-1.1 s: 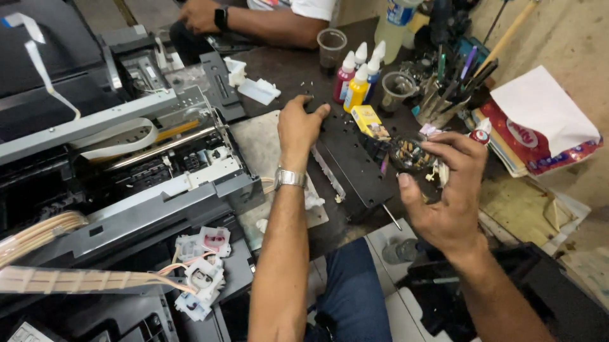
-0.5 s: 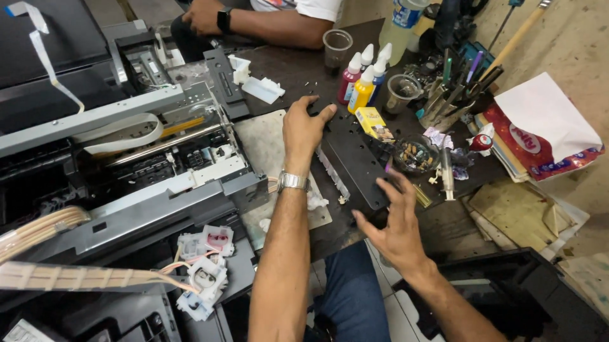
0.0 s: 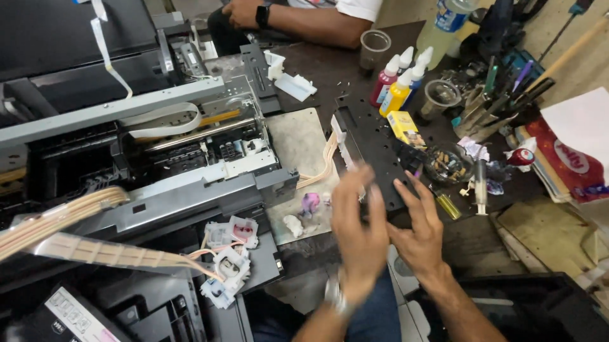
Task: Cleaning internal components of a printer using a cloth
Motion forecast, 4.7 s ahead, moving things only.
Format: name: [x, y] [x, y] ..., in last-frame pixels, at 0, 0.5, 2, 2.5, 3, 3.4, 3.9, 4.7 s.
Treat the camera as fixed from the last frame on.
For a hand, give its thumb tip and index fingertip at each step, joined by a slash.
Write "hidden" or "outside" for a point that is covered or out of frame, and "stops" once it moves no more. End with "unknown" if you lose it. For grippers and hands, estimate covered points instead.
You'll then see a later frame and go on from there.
crumpled ink-stained tissues: [308, 208] [308, 208] [309, 201] [311, 212] [428, 200] [435, 199] stops
left hand: [372, 189]/[369, 171] [342, 306]/[354, 307] unknown
right hand: [377, 216]/[396, 182] [359, 218]/[412, 179] [310, 207]/[312, 195] [319, 219]/[312, 204] [429, 204]/[435, 194] [410, 214]/[435, 176] [369, 211]/[401, 181] [388, 215]/[407, 175]

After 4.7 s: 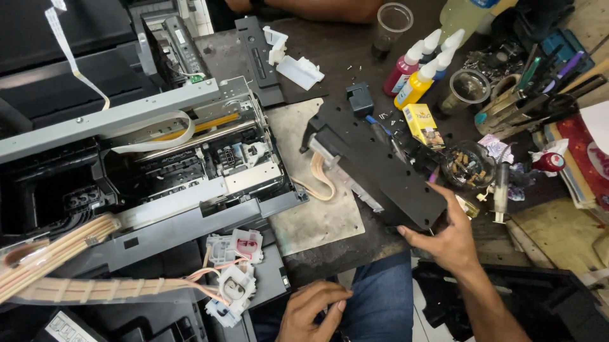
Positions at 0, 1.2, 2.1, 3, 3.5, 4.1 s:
black ink tank unit: [375, 166] [366, 169] [363, 173] [365, 170] [363, 174] [352, 179]
left hand: [344, 298]/[352, 296] [370, 236]/[363, 207] [373, 240]/[371, 215] [413, 220]/[398, 187] [402, 221]/[394, 194] [410, 242]/[382, 200]
right hand: [402, 230]/[424, 187] [408, 225]/[420, 175] [407, 237]/[420, 176] [393, 117]/[399, 116] [404, 117]/[399, 115] [434, 208]/[423, 194]

